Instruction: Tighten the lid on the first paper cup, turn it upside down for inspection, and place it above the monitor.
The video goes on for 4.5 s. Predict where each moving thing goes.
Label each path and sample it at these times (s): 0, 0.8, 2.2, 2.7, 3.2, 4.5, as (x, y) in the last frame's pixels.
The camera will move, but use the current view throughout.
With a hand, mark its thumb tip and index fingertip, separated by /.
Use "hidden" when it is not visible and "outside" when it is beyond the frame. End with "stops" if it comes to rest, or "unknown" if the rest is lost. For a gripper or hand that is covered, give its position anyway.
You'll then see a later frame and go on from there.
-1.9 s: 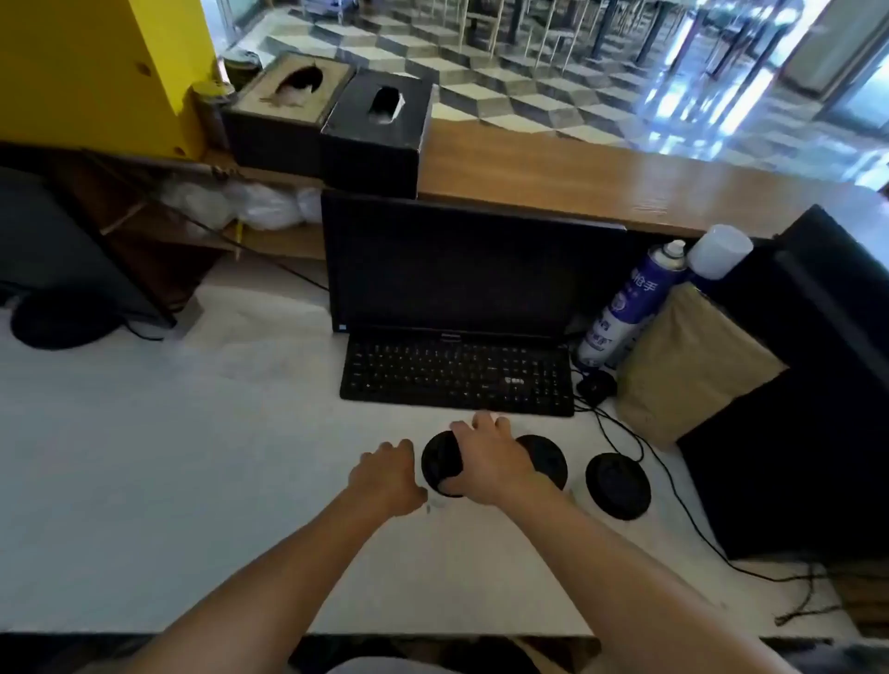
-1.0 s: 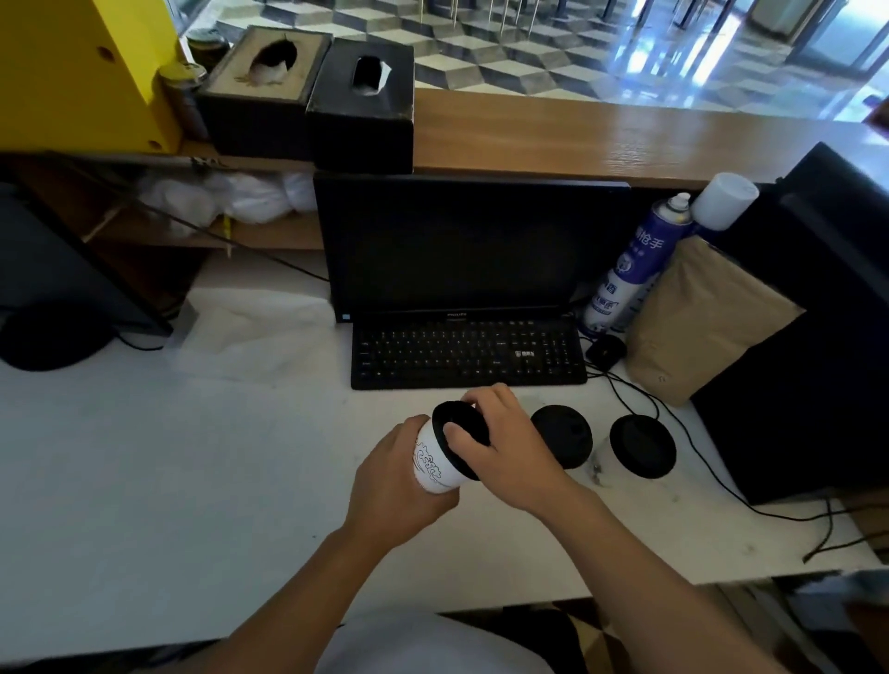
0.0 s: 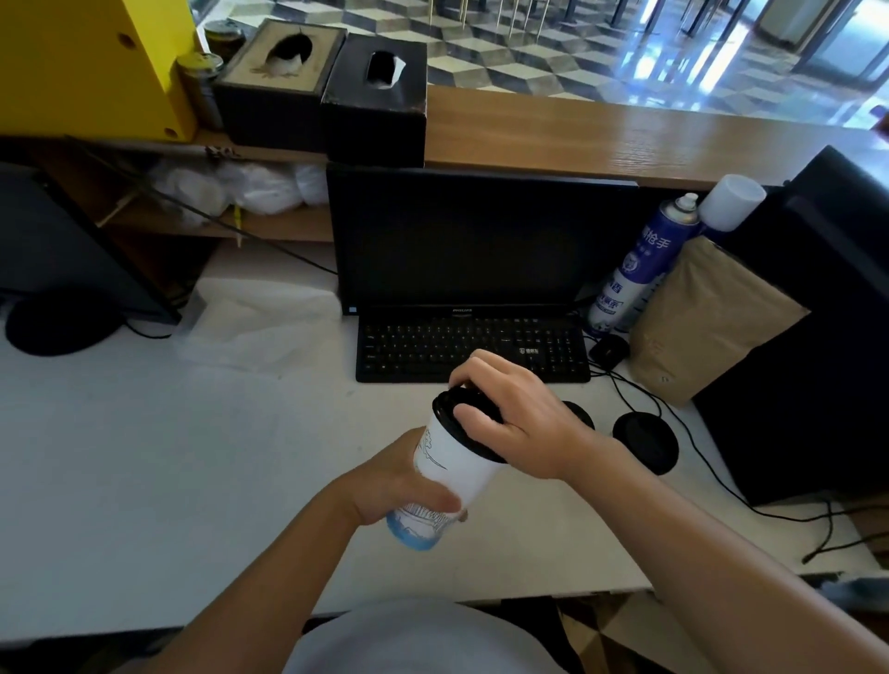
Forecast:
white paper cup with black lid: (447, 471) (447, 418) (453, 458) (456, 419) (453, 422) (429, 478)
left hand: (467, 501)/(476, 455) (473, 443)/(434, 388) (464, 503)/(485, 472) (472, 469)/(461, 409) (455, 460)/(456, 386) (396, 452)/(419, 446)
right hand: (453, 398)/(450, 393) (445, 390)/(479, 369) (459, 387)/(450, 370) (464, 378)/(468, 357) (452, 422)/(473, 372) (463, 459)/(451, 467)

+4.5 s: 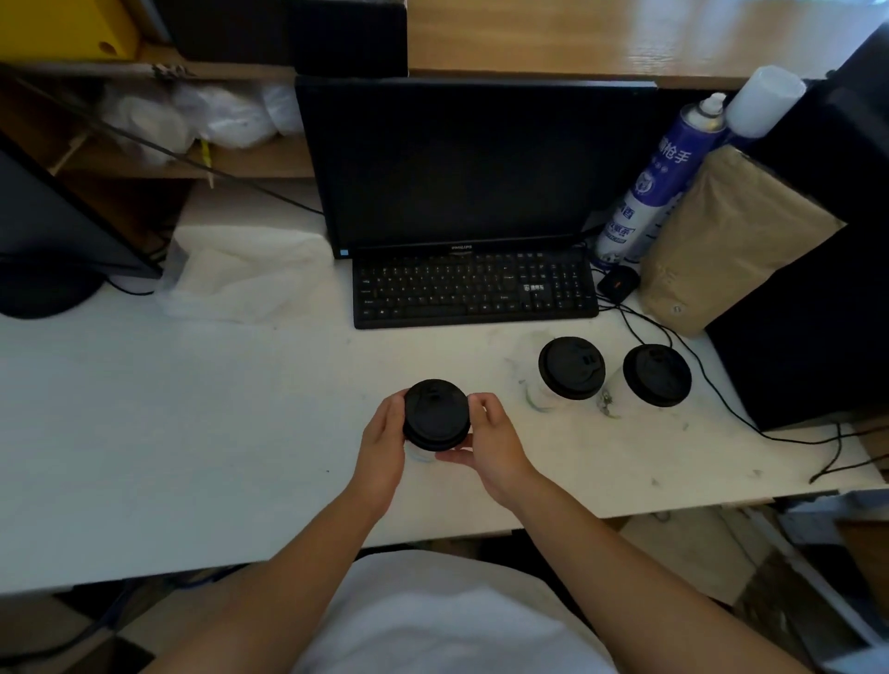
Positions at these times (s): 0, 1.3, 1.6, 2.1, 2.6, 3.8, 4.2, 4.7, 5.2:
white paper cup with black lid: (435, 421) (431, 426) (433, 424) (430, 427) (429, 425) (432, 427) (432, 428) (432, 425) (419, 432)
left hand: (399, 397)/(423, 390) (384, 413)/(399, 428) (390, 404)/(407, 426) (389, 407)/(400, 405) (388, 414)/(404, 394) (392, 410)/(396, 427) (392, 410)/(393, 413) (393, 407)/(410, 393) (373, 398)/(403, 404)
right hand: (469, 401)/(457, 409) (463, 402)/(444, 397) (463, 400)/(445, 403) (466, 401)/(452, 410) (464, 408)/(450, 417) (470, 402)/(448, 407) (470, 401)/(454, 409) (467, 398)/(452, 401) (429, 463)/(430, 402)

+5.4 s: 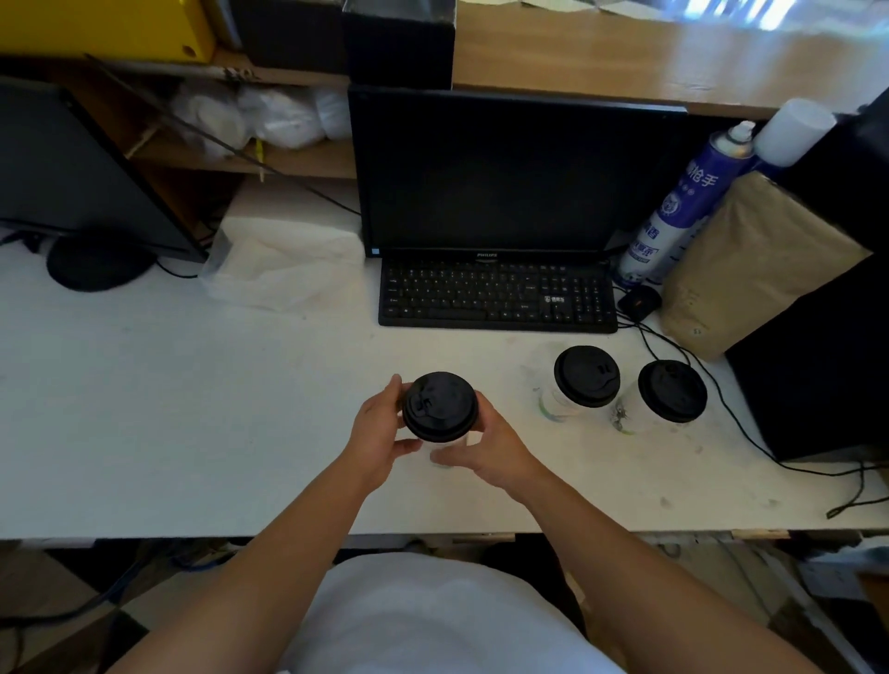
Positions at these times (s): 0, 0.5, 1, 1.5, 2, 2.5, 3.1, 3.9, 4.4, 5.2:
white paper cup with black lid: (440, 416) (448, 399) (452, 372) (471, 307) (467, 291) (468, 310) (477, 327) (451, 337) (458, 349) (488, 250)
left hand: (396, 377)/(425, 387) (392, 456)/(337, 411) (391, 452)/(341, 411) (390, 452)/(341, 412) (390, 452)/(340, 411) (390, 453)/(340, 411) (391, 453)/(341, 411) (392, 452)/(341, 410) (399, 437)/(345, 402) (484, 301)/(484, 243)
right hand: (431, 454)/(445, 394) (437, 436)/(454, 378) (458, 409)/(462, 348) (495, 333)/(452, 274) (478, 326)/(431, 273) (475, 342)/(441, 298) (483, 351)/(449, 298) (439, 379)/(455, 312) (448, 387)/(458, 320) (484, 293)/(487, 228)

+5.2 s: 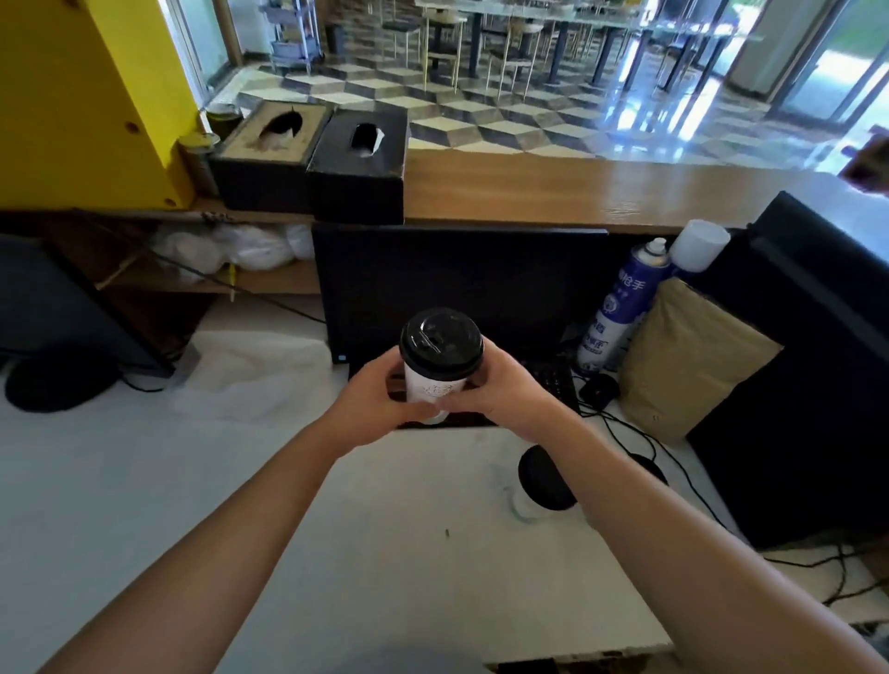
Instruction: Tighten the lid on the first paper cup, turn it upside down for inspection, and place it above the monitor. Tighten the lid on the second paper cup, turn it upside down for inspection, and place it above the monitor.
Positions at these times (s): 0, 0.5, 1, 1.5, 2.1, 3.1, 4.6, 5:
white paper cup with black lid: (438, 366) (445, 217) (469, 133) (461, 155) (457, 151) (458, 165) stops
white paper cup with black lid: (542, 485) (542, 485) (542, 485) (542, 485) (542, 485) (542, 485) (468, 522) (465, 542)
left hand: (439, 411)/(436, 356) (463, 259)/(425, 212) (484, 169)/(454, 131) (468, 186)/(444, 165) (468, 190)/(431, 176) (516, 447)/(516, 404) (469, 577)/(456, 520) (470, 599)/(481, 539)
right hand: (437, 406)/(437, 344) (451, 259)/(448, 222) (477, 157)/(473, 130) (471, 172)/(466, 162) (476, 180)/(496, 167) (555, 446)/(555, 415) (479, 470)/(497, 498) (477, 476)/(487, 491)

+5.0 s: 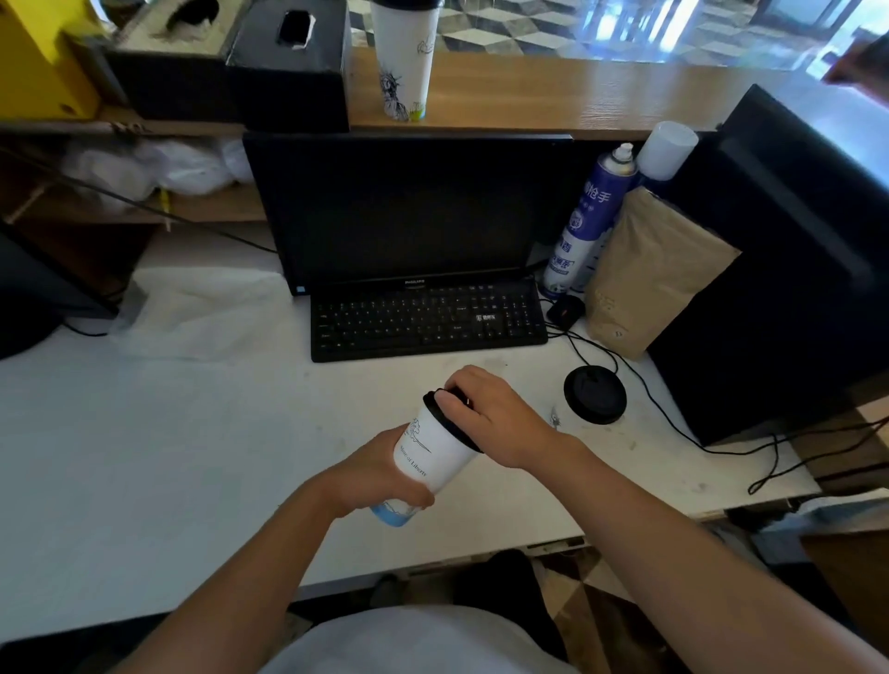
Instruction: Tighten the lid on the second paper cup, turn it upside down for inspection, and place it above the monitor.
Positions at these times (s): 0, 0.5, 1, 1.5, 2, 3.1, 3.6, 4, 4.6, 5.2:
white paper cup with black lid: (429, 454) (446, 429) (432, 432) (403, 482) (422, 447) (409, 446) (401, 444) (403, 454) (409, 445) (414, 435)
left hand: (436, 503)/(446, 451) (442, 469)/(427, 423) (440, 477)/(421, 421) (408, 522)/(438, 494) (418, 485)/(402, 431) (416, 496)/(408, 426) (404, 495)/(397, 430) (419, 503)/(418, 446) (423, 497)/(415, 434) (432, 481)/(406, 418)
right hand: (438, 392)/(450, 407) (454, 383)/(454, 387) (440, 381)/(446, 388) (411, 405)/(408, 412) (435, 392)/(433, 399) (429, 437)/(431, 406) (413, 415)/(420, 392) (385, 416)/(423, 412) (410, 385)/(448, 410) (415, 381)/(445, 411)

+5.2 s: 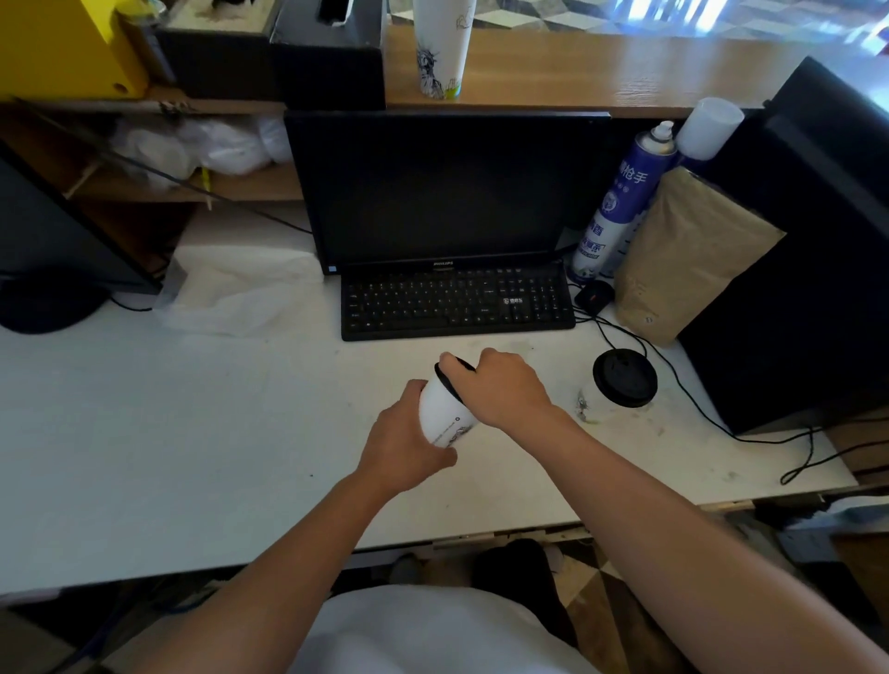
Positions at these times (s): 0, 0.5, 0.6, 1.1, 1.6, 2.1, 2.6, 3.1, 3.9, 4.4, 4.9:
white paper cup with black lid: (446, 409) (438, 425) (436, 421) (443, 393) (436, 403) (436, 396) (429, 408) (422, 412) (436, 405) (437, 393) (438, 394)
left hand: (461, 454)/(437, 394) (452, 478)/(452, 424) (449, 473)/(451, 415) (427, 422)/(434, 367) (433, 433)/(434, 361) (445, 446)/(433, 372) (449, 450)/(439, 384) (397, 389)/(417, 376) (410, 383)/(432, 382) (405, 365)/(421, 369) (405, 366)/(421, 369)
right hand: (446, 357)/(476, 387) (452, 357)/(442, 376) (460, 367)/(439, 368) (468, 378)/(458, 360) (472, 382)/(457, 385) (439, 354)/(457, 378) (448, 349)/(441, 369) (455, 386)/(440, 391) (468, 391)/(453, 401) (468, 384)/(455, 389) (468, 379)/(452, 378)

